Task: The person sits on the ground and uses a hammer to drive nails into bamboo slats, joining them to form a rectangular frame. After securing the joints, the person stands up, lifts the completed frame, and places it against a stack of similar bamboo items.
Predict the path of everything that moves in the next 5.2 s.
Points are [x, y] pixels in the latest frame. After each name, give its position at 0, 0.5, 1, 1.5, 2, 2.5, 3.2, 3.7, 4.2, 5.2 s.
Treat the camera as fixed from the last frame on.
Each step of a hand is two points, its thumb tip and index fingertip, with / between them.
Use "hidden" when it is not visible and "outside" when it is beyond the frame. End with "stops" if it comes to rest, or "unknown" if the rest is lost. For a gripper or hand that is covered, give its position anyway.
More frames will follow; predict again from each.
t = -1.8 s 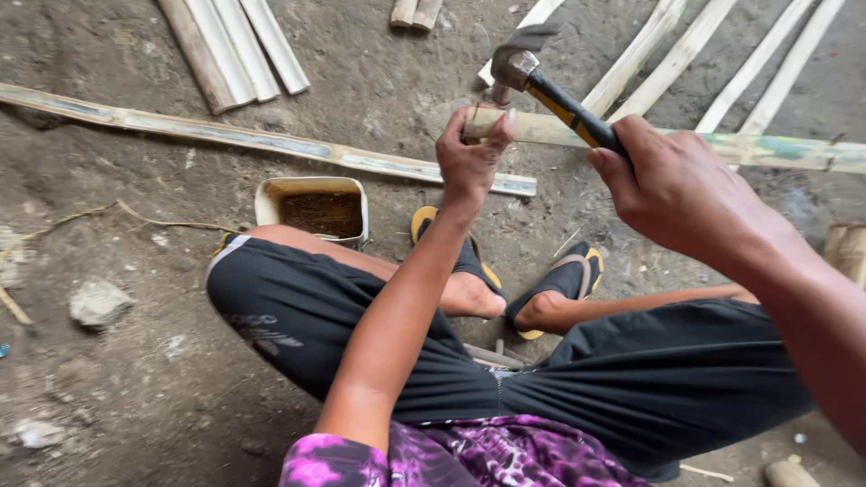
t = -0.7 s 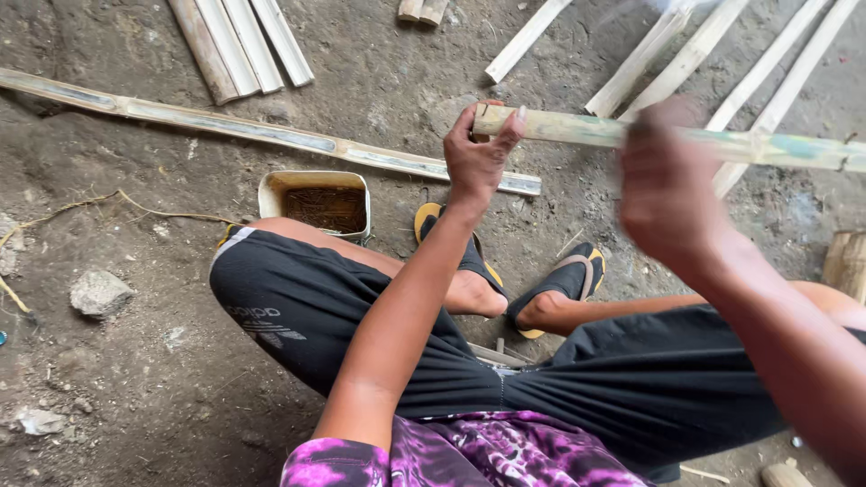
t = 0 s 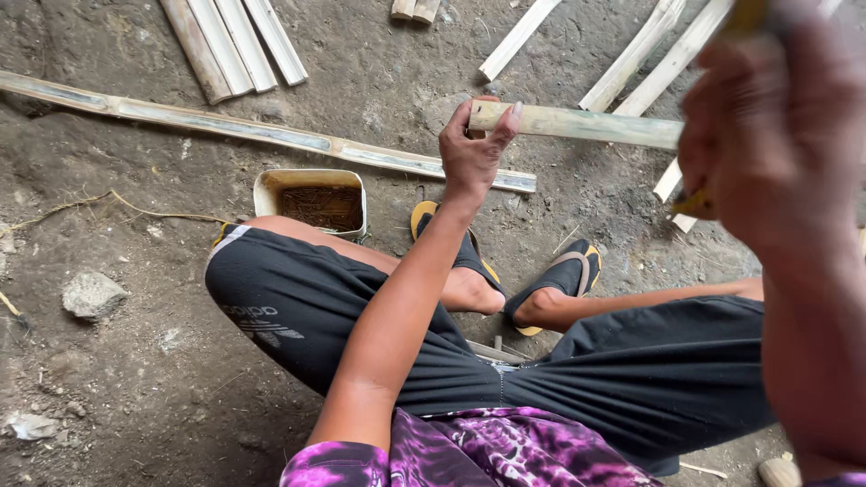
claw hammer with yellow and black handle: [731, 54] [693, 51] [537, 102] [540, 116] [537, 125] [539, 118] [540, 119] [584, 87] [657, 83] [548, 135]
greenish bamboo slat with short end posts: [636, 130] [763, 139] [706, 130] [673, 132] [673, 132] [673, 132] [673, 132] [713, 132] [715, 136] [714, 143]
left hand: [517, 115]/[502, 106] [516, 113]/[500, 106] [514, 114]/[499, 101] [335, 164]/[331, 168] [339, 191]/[338, 196] [386, 146]/[386, 147] [475, 102]/[477, 90] [476, 107]/[478, 91] [482, 107]/[481, 92] [485, 118]/[480, 84]
right hand: [681, 85]/[667, 108] [631, 87]/[625, 119] [576, 150]/[593, 162] [551, 162]/[576, 173] [550, 172]/[574, 174] [551, 164]/[571, 169] [555, 169]/[573, 179] [603, 184]/[596, 156] [622, 182]/[619, 173] [598, 205]/[614, 214]

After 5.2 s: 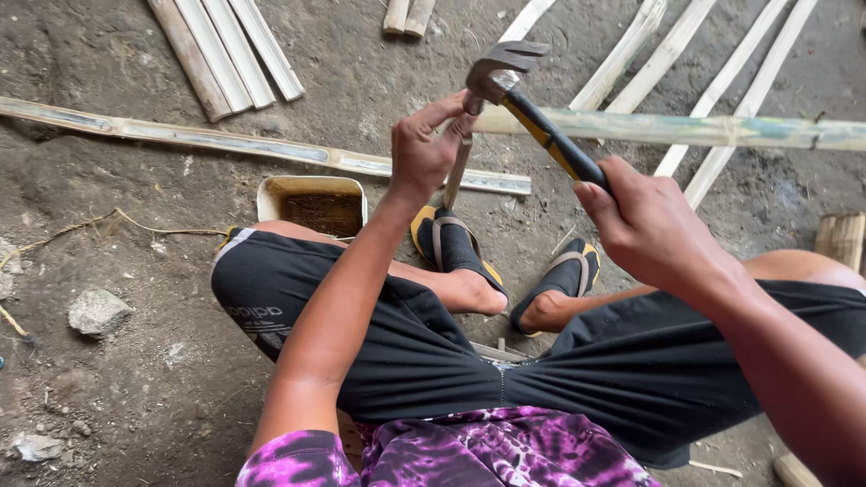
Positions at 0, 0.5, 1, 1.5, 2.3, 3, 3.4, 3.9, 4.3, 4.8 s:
claw hammer with yellow and black handle: [541, 129] [542, 113] [542, 98] [564, 93] [538, 117] [634, 175] [560, 113] [569, 200] [625, 241] [625, 241]
greenish bamboo slat with short end posts: [704, 130] [696, 124] [693, 126] [697, 128] [675, 120] [630, 119] [646, 120] [704, 94] [671, 114] [589, 112]
left hand: [481, 117]/[474, 85] [493, 146]/[466, 81] [494, 150]/[471, 88] [494, 150]/[475, 86] [496, 148]/[476, 85] [513, 162]/[491, 91] [503, 153]/[485, 90] [470, 71]/[482, 90] [448, 90]/[460, 112] [362, 168]/[347, 173]
right hand: [593, 193]/[610, 202] [587, 143]/[602, 166] [603, 150]/[612, 173] [624, 166]/[628, 180] [586, 162]/[603, 176] [600, 176]/[590, 204] [571, 177]/[585, 197] [611, 229]/[625, 228] [589, 139]/[572, 110] [507, 82]/[498, 78]

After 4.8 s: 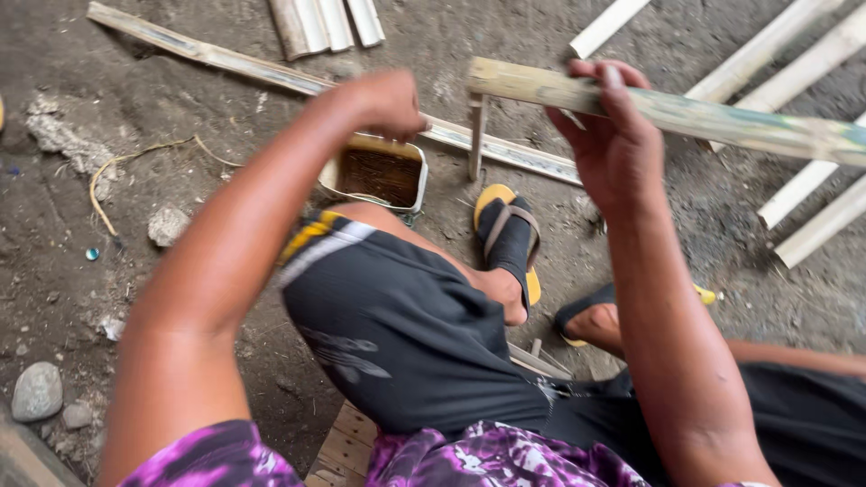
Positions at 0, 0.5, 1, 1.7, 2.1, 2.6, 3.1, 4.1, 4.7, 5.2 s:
greenish bamboo slat with short end posts: [710, 122] [650, 115] [726, 125] [837, 148] [672, 101] [459, 126] [331, 103] [300, 103] [343, 120] [295, 140]
long pale split bamboo slat: [304, 84] [304, 84] [304, 84] [304, 84] [304, 84] [304, 84] [304, 84] [331, 85] [376, 74] [343, 92]
white plastic tub of nails: [375, 176] [347, 198] [329, 224] stops
left hand: [423, 137]/[407, 139] [407, 225]/[395, 214] [466, 48]/[457, 51] [779, 163]/[754, 142] [595, 140]/[572, 76] [633, 148]/[632, 144] [448, 146]/[449, 144] [538, 139]/[546, 112] [517, 105]/[535, 85] [499, 106]/[498, 109]
right hand: [613, 71]/[602, 63] [587, 80]/[574, 70] [603, 78]/[580, 70] outside outside [508, 143]/[490, 124] outside [588, 150]/[600, 139] [593, 153]/[618, 139] [663, 160]/[618, 129]

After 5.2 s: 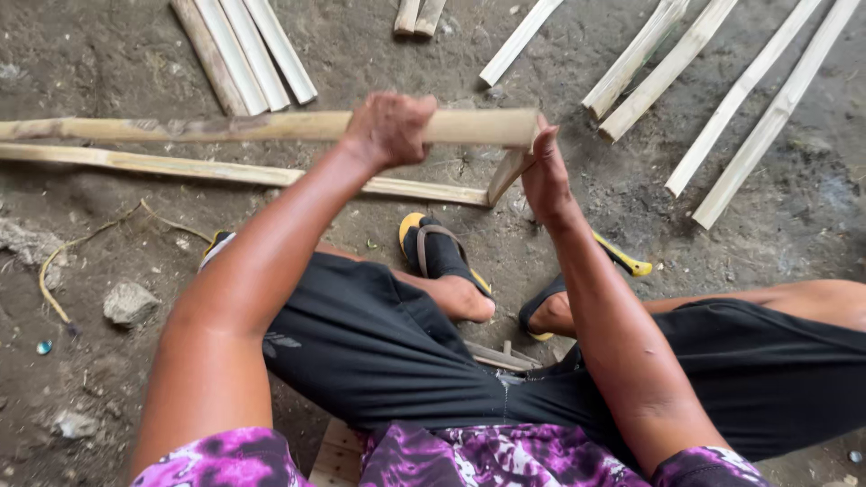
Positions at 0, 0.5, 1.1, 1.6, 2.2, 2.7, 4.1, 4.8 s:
claw hammer with yellow and black handle: [616, 254] [616, 254] [616, 254] [616, 254] [616, 254] [616, 254] [576, 186] [669, 136]
greenish bamboo slat with short end posts: [230, 172] [207, 168] [202, 166] [226, 176] [193, 170] [190, 167] [259, 171] [259, 171]
long pale split bamboo slat: [271, 127] [220, 99] [247, 95] [354, 115] [301, 103] [246, 97] [352, 66] [340, 82]
left hand: [415, 122]/[414, 124] [408, 105]/[409, 120] [428, 121]/[405, 53] [294, 243]/[292, 242] [327, 255]/[330, 256] [303, 242]/[296, 247] [544, 104]/[547, 98] [541, 112]/[547, 104]
right hand: [547, 135]/[513, 121] [550, 119]/[525, 121] [554, 114]/[530, 112] [568, 114]/[547, 105] [554, 113]/[535, 105] [554, 105]/[531, 100] [576, 207]/[581, 212] [687, 234]/[671, 230]

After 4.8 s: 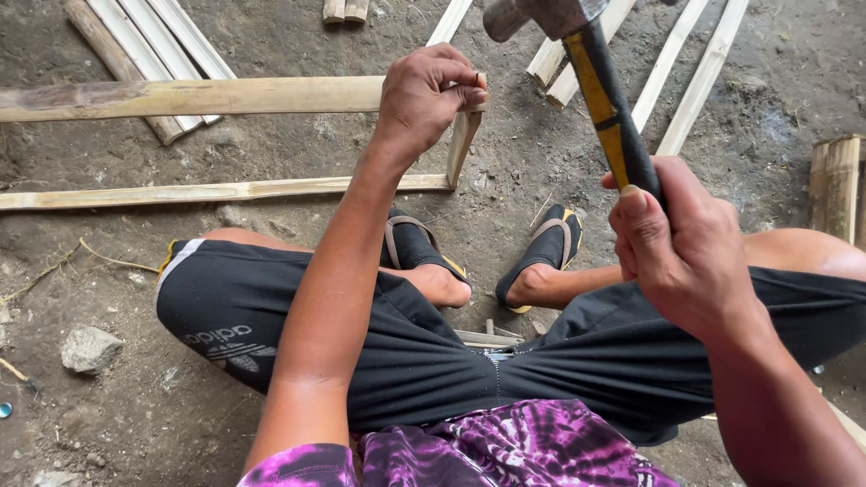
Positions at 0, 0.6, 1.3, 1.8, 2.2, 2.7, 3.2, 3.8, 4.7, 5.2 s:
claw hammer with yellow and black handle: [604, 101] [642, 89] [513, 57] [498, 73] [500, 80] [500, 83] [584, 80] [570, 91] [550, 133] [571, 100]
long pale split bamboo slat: [237, 96] [232, 95] [299, 85] [219, 106] [242, 106] [243, 112] [231, 101] [223, 101] [221, 108] [233, 103]
small nail: [480, 81] [481, 81] [473, 100] stops
left hand: [480, 91]/[485, 83] [480, 89]/[487, 84] [494, 120]/[482, 82] [475, 129]/[475, 85] [477, 129]/[472, 76] [477, 130]/[469, 78] [479, 130]/[473, 78] [478, 131]/[476, 86] [485, 134]/[462, 43] [485, 134]/[464, 50]
right hand: [633, 198]/[619, 195] [616, 156]/[617, 160] [485, 135]/[503, 106] [466, 136]/[479, 106] [464, 134]/[480, 109] [464, 138]/[478, 109] [592, 164]/[584, 163] [609, 164]/[621, 176] [608, 168]/[608, 189] [604, 166]/[609, 191]

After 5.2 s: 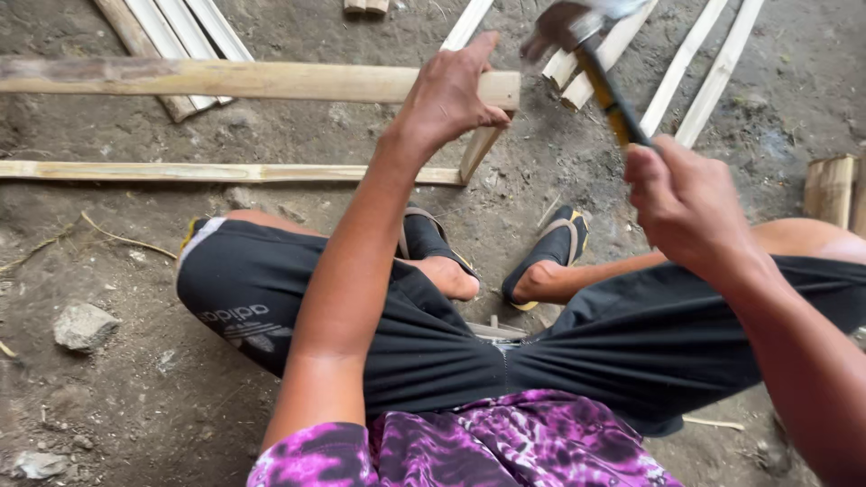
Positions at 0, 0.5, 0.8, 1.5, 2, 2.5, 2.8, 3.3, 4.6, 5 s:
claw hammer with yellow and black handle: [606, 92] [585, 63] [419, 25] [341, 12] [369, 10] [373, 18] [383, 24] outside [619, 107] [640, 60]
long pale split bamboo slat: [257, 78] [253, 68] [248, 69] [332, 54] [332, 54] [332, 54] [332, 54] [332, 54] [250, 60] [239, 62]
left hand: [514, 123]/[498, 39] [492, 119]/[481, 21] [357, 97]/[325, 37] [296, 245]/[299, 248] [259, 236]/[267, 241] [308, 244]/[300, 247] [279, 244]/[284, 247] unknown
right hand: [639, 155]/[639, 182] [579, 125]/[595, 149] [405, 63]/[417, 46] [323, 41]/[347, 46] [354, 30]/[370, 33] [356, 37]/[376, 46] [356, 33]/[374, 37] outside [641, 181]/[626, 184] [646, 136]/[654, 143]

